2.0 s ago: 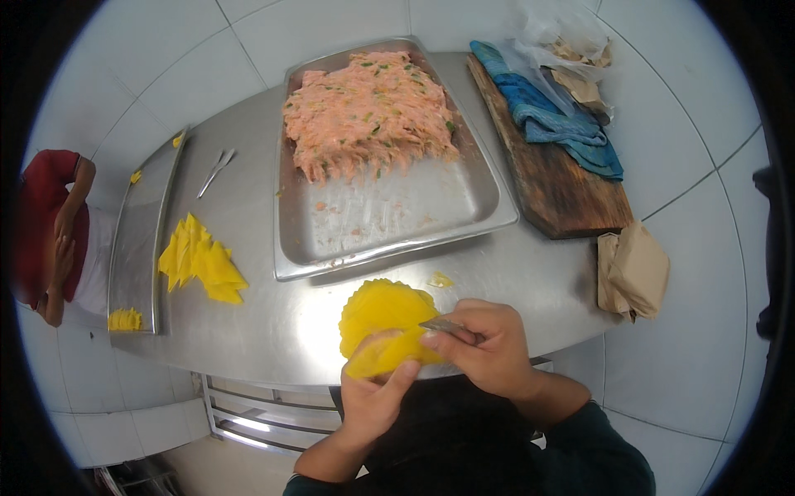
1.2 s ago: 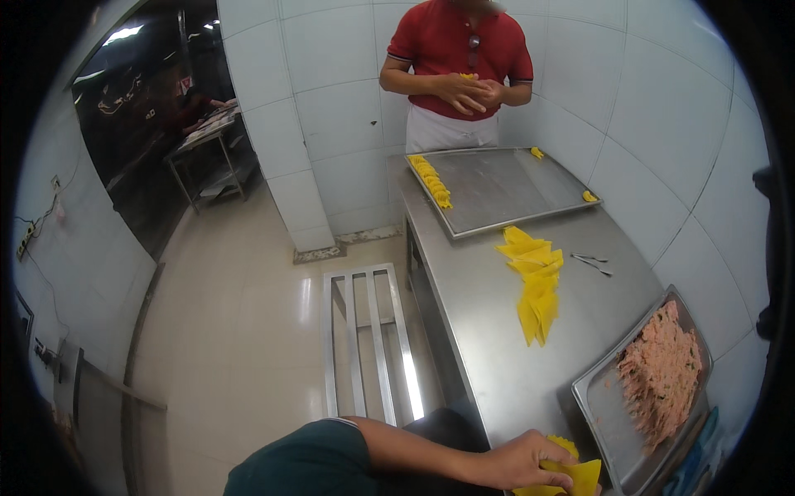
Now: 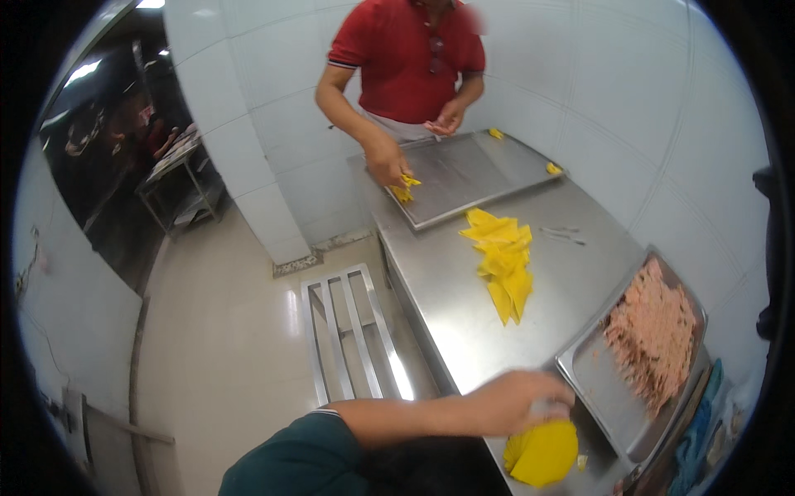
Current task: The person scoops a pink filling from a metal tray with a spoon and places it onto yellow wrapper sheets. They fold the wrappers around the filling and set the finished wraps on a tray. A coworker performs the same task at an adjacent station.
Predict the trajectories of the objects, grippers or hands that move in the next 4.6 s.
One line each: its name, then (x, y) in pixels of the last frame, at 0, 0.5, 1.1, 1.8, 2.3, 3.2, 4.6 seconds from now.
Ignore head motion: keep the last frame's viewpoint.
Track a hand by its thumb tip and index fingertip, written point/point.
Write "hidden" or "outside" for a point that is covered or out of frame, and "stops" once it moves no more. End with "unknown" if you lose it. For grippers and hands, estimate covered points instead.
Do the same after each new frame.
flat metal spoon: hidden outside (618, 489) outside outside (632, 351) (592, 415)
yellow wrapper sheet: (544, 451) (544, 451) (530, 478) (526, 470) (516, 471) (501, 417) (509, 434)
left hand: (556, 421)/(565, 398) outside/(543, 494) (535, 495)/(537, 488) outside/(529, 493) (529, 471)/(535, 465) (504, 392)/(525, 391) (517, 406)/(538, 409)
right hand: (608, 494)/(614, 482) outside outside/(620, 487) outside outside/(531, 493) (631, 370)/(634, 356) (604, 428)/(598, 414)

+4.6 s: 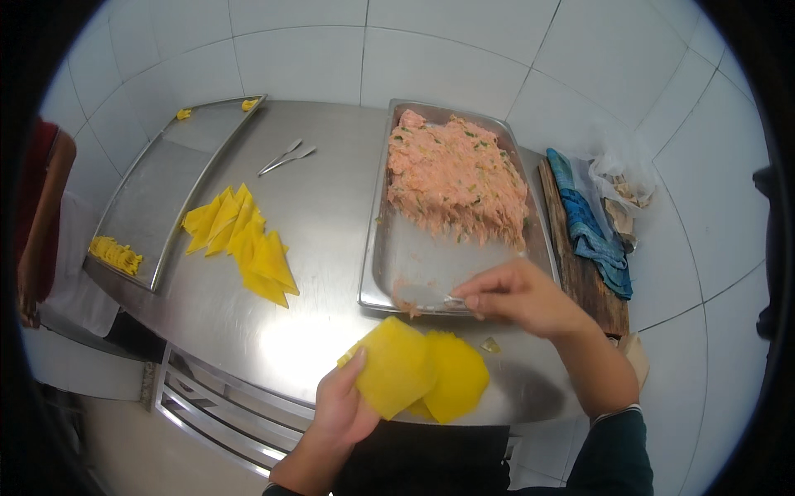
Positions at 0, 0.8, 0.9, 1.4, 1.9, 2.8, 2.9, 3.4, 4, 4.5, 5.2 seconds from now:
flat metal spoon: (445, 301) (430, 286) (427, 287) (435, 359) (488, 313) (484, 294) (485, 291) (503, 309) (488, 452) (517, 421) (541, 407)
yellow wrapper sheet: (391, 366) (371, 353) (368, 351) (392, 362) (414, 346) (405, 344) (403, 346) (382, 368) (415, 381) (432, 385) (439, 403)
left hand: (360, 350)/(387, 332) (344, 334)/(370, 321) (342, 332)/(370, 317) (359, 346)/(395, 323) (402, 320)/(431, 304) (405, 308)/(427, 294) (401, 310)/(424, 295) (378, 343)/(408, 331) (412, 355)/(440, 341) (450, 388)/(462, 360) (474, 420)/(472, 396)
right hand: (470, 305)/(452, 295) (452, 286)/(437, 281) (448, 286)/(433, 280) (467, 373)/(448, 355) (518, 330)/(507, 307) (507, 314)/(491, 296) (508, 313)/(494, 294) (519, 329)/(511, 310) (496, 418)/(483, 403) (483, 399)/(492, 384) (499, 400)/(499, 396)

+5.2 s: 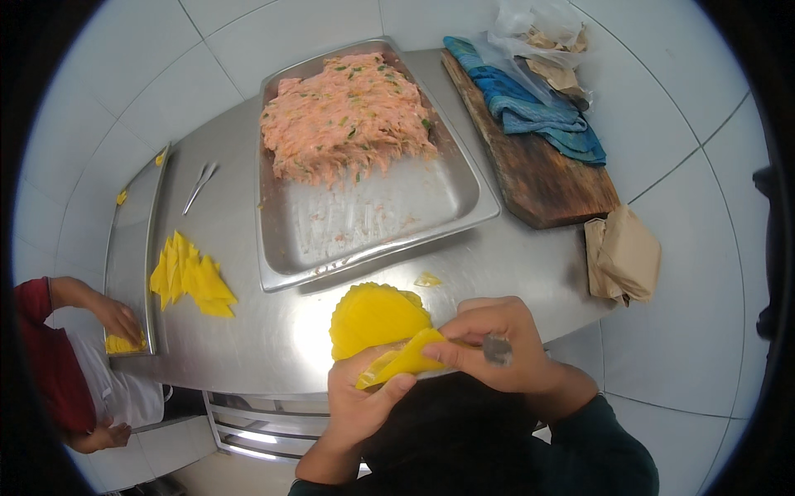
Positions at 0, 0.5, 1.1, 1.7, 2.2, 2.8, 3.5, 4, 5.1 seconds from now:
flat metal spoon: (494, 348) (521, 316) (521, 332) (497, 268) (493, 275) (347, 147) (362, 161) (353, 163) (340, 245)
yellow wrapper sheet: (405, 357) (420, 338) (416, 344) (230, 308) stops
yellow wrapper sheet: hidden hidden (358, 321) (358, 321) (373, 333) (295, 323) (292, 330) (294, 329) (304, 345)
left hand: (414, 379)/(409, 350) (409, 358)/(406, 332) (386, 349)/(386, 347) (404, 370)/(400, 348) (380, 338)/(375, 336) (284, 327)/(307, 299) (294, 339)/(315, 304) (287, 331)/(312, 299) (288, 342)/(310, 311)
right hand: (429, 352)/(432, 345) (424, 363)/(419, 321) (435, 350)/(434, 327) (486, 303)/(476, 280) (485, 303)/(473, 282) (374, 153)/(357, 141) (380, 166)/(368, 157) (367, 166)/(352, 160) (346, 242)/(348, 242)

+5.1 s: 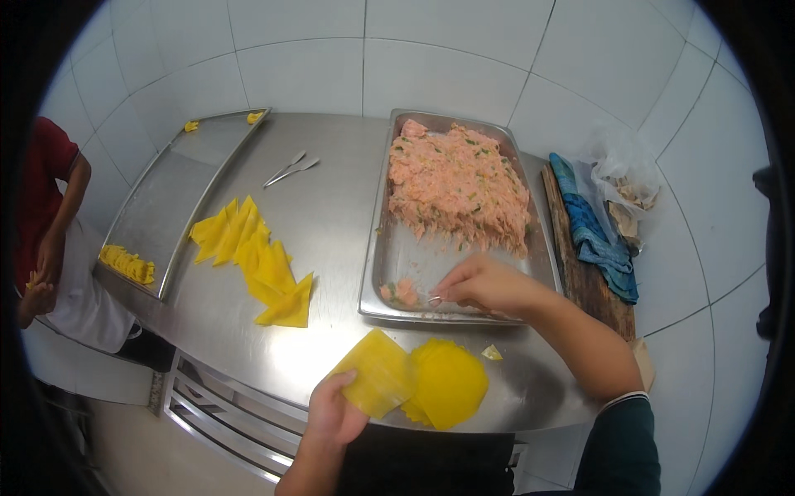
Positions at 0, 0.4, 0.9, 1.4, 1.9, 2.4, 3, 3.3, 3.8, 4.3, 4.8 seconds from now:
flat metal spoon: (435, 299) (447, 372) (451, 444) (507, 361) (521, 363) (535, 394) (544, 361) (552, 354) (555, 352) (483, 243) (446, 219)
yellow wrapper sheet: (374, 373) (426, 369) (446, 385) (458, 390) (459, 399) (463, 404) (285, 286) stops
yellow wrapper sheet: hidden hidden hidden hidden hidden hidden (444, 382) (444, 382) (436, 365) (375, 355) (376, 358)
left hand: (348, 363)/(374, 343) (375, 353)/(413, 336) (404, 358)/(441, 350) (468, 415)/(456, 374) (454, 415)/(453, 390) (469, 410)/(470, 397) (303, 317)/(283, 297) (449, 427)/(456, 404) (417, 369)/(424, 360) (342, 352)/(364, 329) (339, 348)/(373, 333)
right hand: (445, 299)/(439, 298) (476, 392)/(461, 367) (470, 419)/(456, 408) (489, 392)/(492, 376) (501, 409)/(506, 377) (479, 413)/(480, 395) (519, 383)/(514, 362) (536, 372)/(531, 357) (547, 372)/(540, 354) (504, 263)/(497, 248) (463, 230)/(449, 217)

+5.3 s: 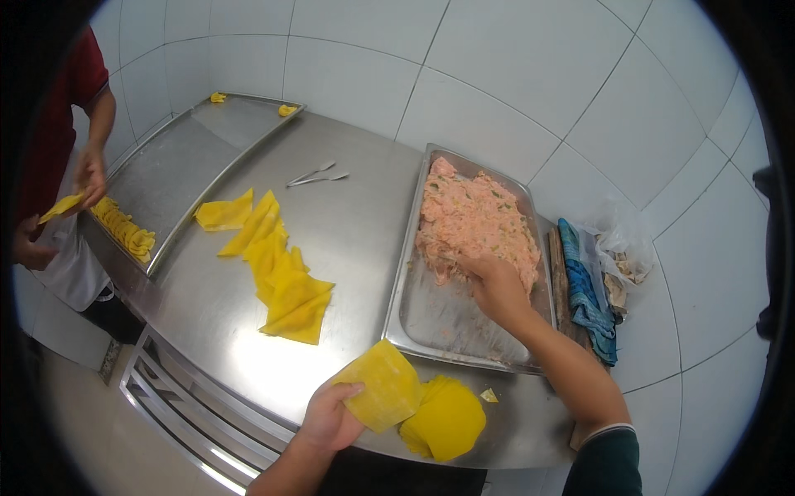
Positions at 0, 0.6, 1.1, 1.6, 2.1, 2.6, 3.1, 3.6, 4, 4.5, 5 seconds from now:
flat metal spoon: (460, 263) (468, 266) (439, 329) (468, 371) (460, 401) (452, 428) (443, 410) (450, 425) hidden hidden hidden
yellow wrapper sheet: (380, 386) (380, 384) (375, 384) (403, 386) (399, 378) (377, 403) (421, 401) (418, 389) (455, 410) (461, 413) (484, 427)
left hand: (356, 383)/(380, 362) (348, 376)/(380, 359) (351, 381)/(376, 363) (379, 378)/(410, 358) (374, 380)/(411, 375) (326, 387)/(380, 367) (370, 380)/(414, 379) (376, 376)/(417, 364) (428, 382)/(471, 381) (432, 384)/(474, 386) (507, 444)/(502, 427)
right hand: (474, 280)/(464, 264) (484, 285)/(474, 269) (449, 330)/(443, 327) (488, 387)/(475, 371) (476, 434)/(462, 419) (470, 443)/(463, 431) (459, 432)/(450, 420) (463, 449)/(467, 427) (457, 456)/(450, 449) (480, 457)/(471, 448) (515, 414)/(515, 404)

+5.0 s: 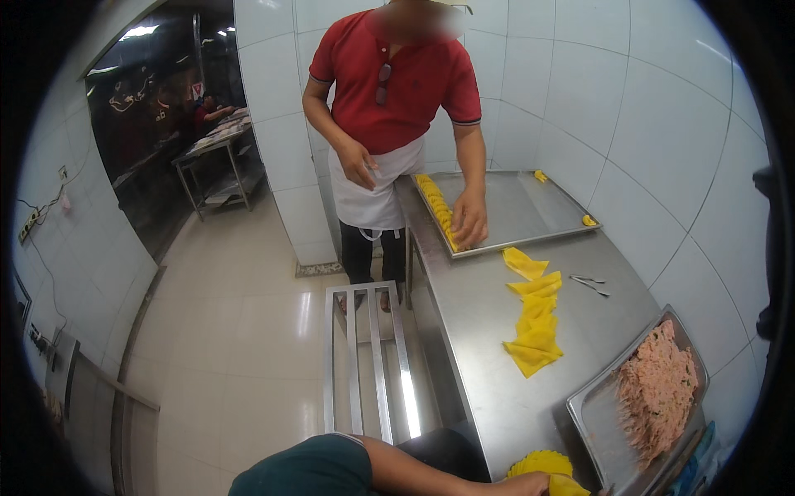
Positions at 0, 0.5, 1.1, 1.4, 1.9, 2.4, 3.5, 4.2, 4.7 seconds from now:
yellow wrapper sheet: (565, 486) (567, 488) (570, 490) outside (504, 495) outside (494, 286) stops
yellow wrapper sheet: hidden hidden hidden hidden (568, 469) (568, 469) (568, 469) (550, 481) (564, 469)
left hand: outside outside outside/(558, 494) outside/(562, 494) (544, 489)/(546, 484) outside/(558, 490) (517, 493)/(529, 489) (538, 484)/(543, 481) (551, 465)/(549, 467)
right hand: outside outside outside outside outside/(557, 492) outside/(557, 494) outside (535, 495)/(532, 495) (546, 495)/(542, 493)

